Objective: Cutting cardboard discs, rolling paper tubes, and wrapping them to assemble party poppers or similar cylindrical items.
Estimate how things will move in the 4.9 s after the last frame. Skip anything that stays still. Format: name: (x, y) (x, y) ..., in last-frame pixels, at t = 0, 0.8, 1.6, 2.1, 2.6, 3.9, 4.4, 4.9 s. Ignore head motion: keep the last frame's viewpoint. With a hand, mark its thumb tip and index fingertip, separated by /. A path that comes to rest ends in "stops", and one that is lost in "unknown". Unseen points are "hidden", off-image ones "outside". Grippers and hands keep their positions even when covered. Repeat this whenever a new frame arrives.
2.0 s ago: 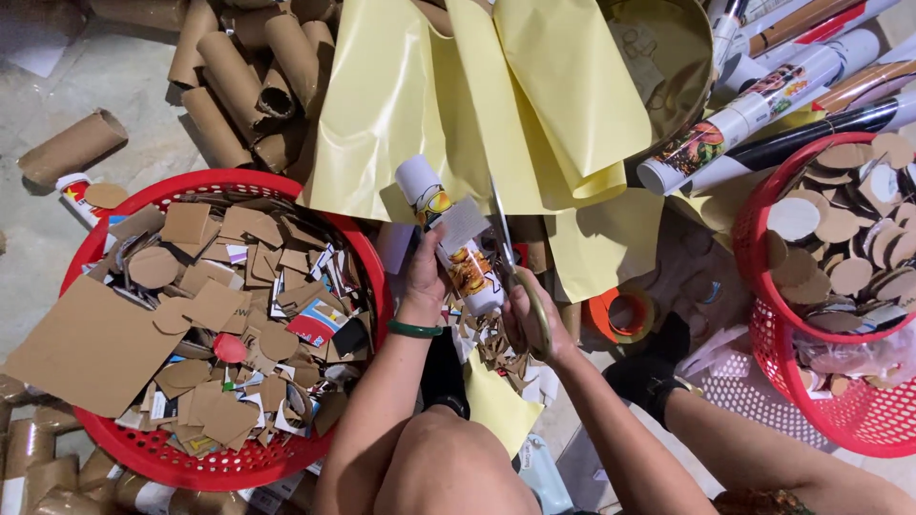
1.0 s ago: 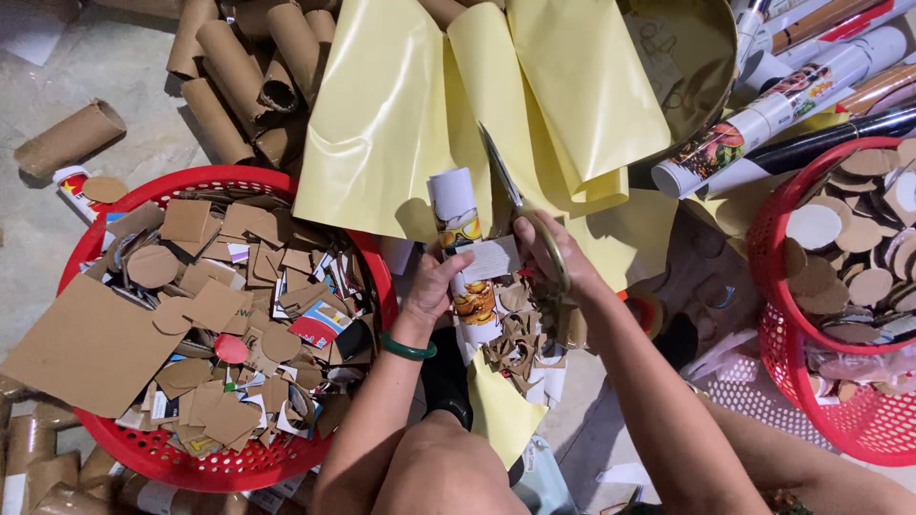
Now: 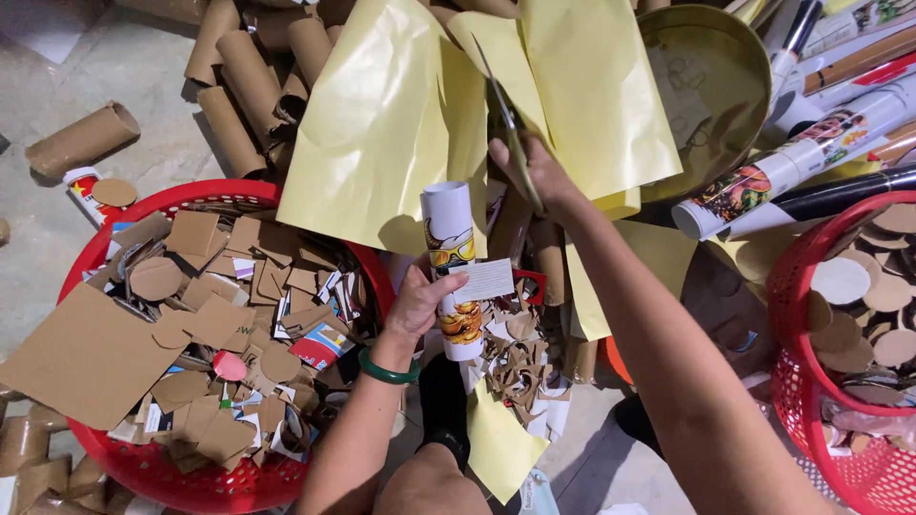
white printed paper roll: (454, 272) (389, 282) (371, 341) outside hidden outside outside outside
scissors: (510, 126) (539, 97) hidden hidden hidden hidden hidden hidden
large yellow backing sheet: (379, 136) (379, 136) (650, 290) outside outside outside stops
folded yellow backing sheet: (580, 100) (605, 102) (629, 219) stops
left hand: (464, 278)/(468, 252) (389, 283)/(396, 240) (399, 376)/(387, 308) outside outside outside outside outside
right hand: (492, 147)/(509, 133) (524, 112)/(553, 113) (669, 265)/(660, 245) outside outside outside outside outside

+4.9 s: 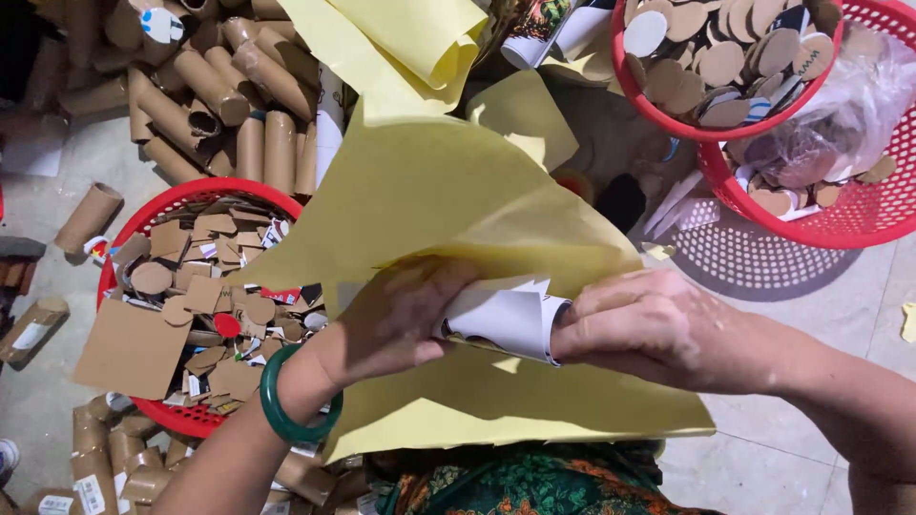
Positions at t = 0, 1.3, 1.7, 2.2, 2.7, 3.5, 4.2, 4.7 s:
white printed paper roll: (465, 310) (436, 251) (462, 302) (469, 265) (467, 284) hidden hidden hidden
large yellow backing sheet: (465, 293) (436, 240) (446, 249) (426, 231) (426, 259) (445, 265) (471, 264) (467, 262)
left hand: (458, 351)/(481, 268) (452, 275)/(443, 223) (507, 327)/(476, 251) (433, 287)/(450, 262) (465, 356)/(460, 321) (453, 340)/(452, 304) (459, 333)/(444, 286) (460, 320)/(458, 286)
right hand: (588, 370)/(558, 345) (525, 392)/(483, 363) (536, 358)/(511, 331) (498, 282)/(490, 268) (504, 303)/(491, 280) (509, 335)/(479, 300) (513, 322)/(497, 272) (489, 346)/(486, 292)

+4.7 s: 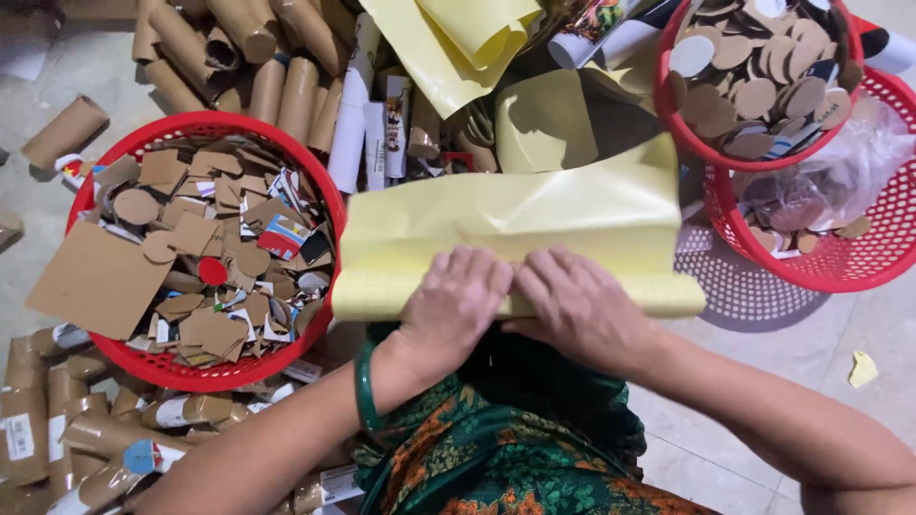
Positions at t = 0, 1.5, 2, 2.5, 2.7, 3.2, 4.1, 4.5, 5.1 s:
large yellow backing sheet: (512, 243) (526, 115) (536, 86) outside (389, 20) (364, 12) outside (502, 21) (368, 33)
left hand: (486, 302)/(495, 266) (496, 152)/(495, 97) (501, 108)/(506, 64) (485, 76)/(475, 48) outside outside (529, 109)/(527, 75) (480, 85)/(547, 85) outside/(361, 2)
right hand: (515, 331)/(522, 277) (531, 100)/(532, 86) (531, 85)/(536, 66) outside (568, 45)/outside (444, 99)/(418, 3) (504, 5)/outside (484, 16)/outside (486, 44)/(468, 28)

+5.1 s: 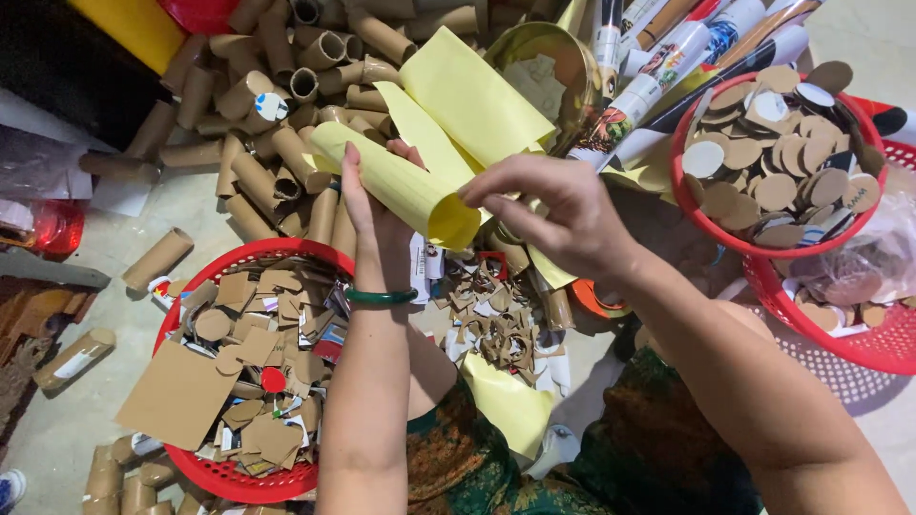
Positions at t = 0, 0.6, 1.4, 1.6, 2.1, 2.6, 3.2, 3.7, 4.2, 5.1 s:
large yellow backing sheet: (398, 183) (383, 182) (395, 193) (391, 191) (395, 193) (393, 193) (387, 185) (368, 173) (352, 141) (440, 139)
left hand: (346, 144)/(392, 148) (336, 146)/(382, 152) (383, 155)/(407, 169) (382, 154)/(404, 168) (391, 157)/(410, 169) (384, 153)/(412, 164) (372, 147)/(402, 158) (351, 144)/(376, 141) (377, 131)/(394, 132) (444, 140)/(458, 133)
right hand: (492, 201)/(476, 191) (470, 254)/(478, 243) (493, 263)/(514, 266) (493, 268)/(514, 265) (479, 275)/(501, 275) (475, 253)/(472, 240) (468, 248)/(463, 245) (456, 246)/(447, 212) (500, 209)/(507, 185) (471, 210)/(478, 134)

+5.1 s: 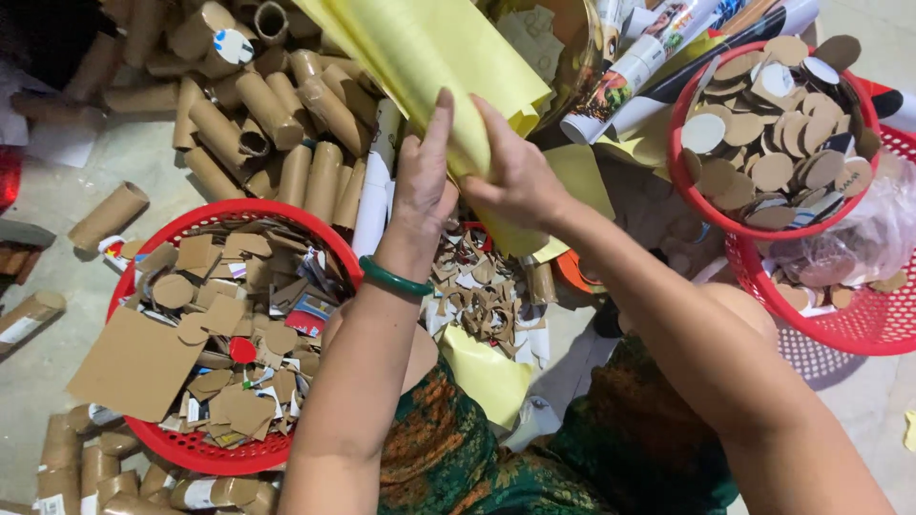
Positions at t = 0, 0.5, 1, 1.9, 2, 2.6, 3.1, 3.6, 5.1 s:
white printed paper roll: hidden hidden hidden hidden hidden (438, 140) (430, 159) (380, 150) (377, 128)
large yellow backing sheet: (437, 100) (471, 113) (480, 98) (454, 174) (454, 179) (455, 177) (465, 179) (420, 188) (420, 188)
left hand: (441, 101)/(456, 94) (478, 126)/(462, 121) (498, 181)/(468, 133) (466, 167)/(470, 173) (471, 170)/(468, 179) (472, 169)/(479, 173) (426, 128)/(444, 147) (360, 117)/(384, 128) (374, 99)/(392, 105)
right hand: (468, 182)/(480, 96) (486, 166)/(482, 119) (493, 140)/(478, 143) (487, 183)/(477, 172) (485, 184)/(473, 178) (486, 190)/(470, 192) (512, 202)/(516, 200) (465, 202)/(462, 191) (458, 220)/(448, 204)

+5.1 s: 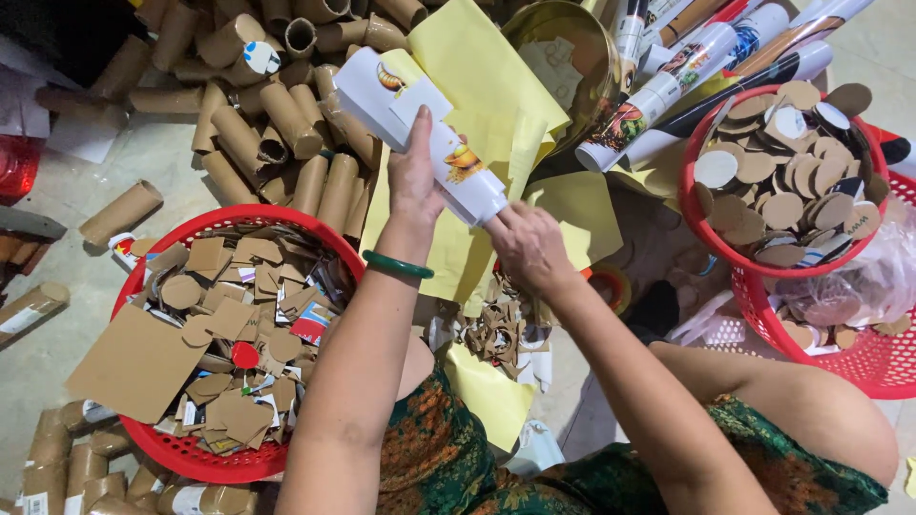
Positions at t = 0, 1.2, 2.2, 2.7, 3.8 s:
white printed paper roll: (422, 139) (416, 140) (474, 107) (450, 109) (478, 190)
large yellow backing sheet: (458, 207) (458, 207) (458, 207) (458, 207) (474, 175)
left hand: (422, 111)/(437, 117) (417, 116)/(427, 115) (468, 132)/(471, 109) (463, 139)/(460, 115) (490, 190)/(455, 171)
right hand: (494, 233)/(486, 217) (488, 216)/(482, 224) (478, 204)/(511, 143) (470, 203)/(490, 152) (525, 181)/(523, 166)

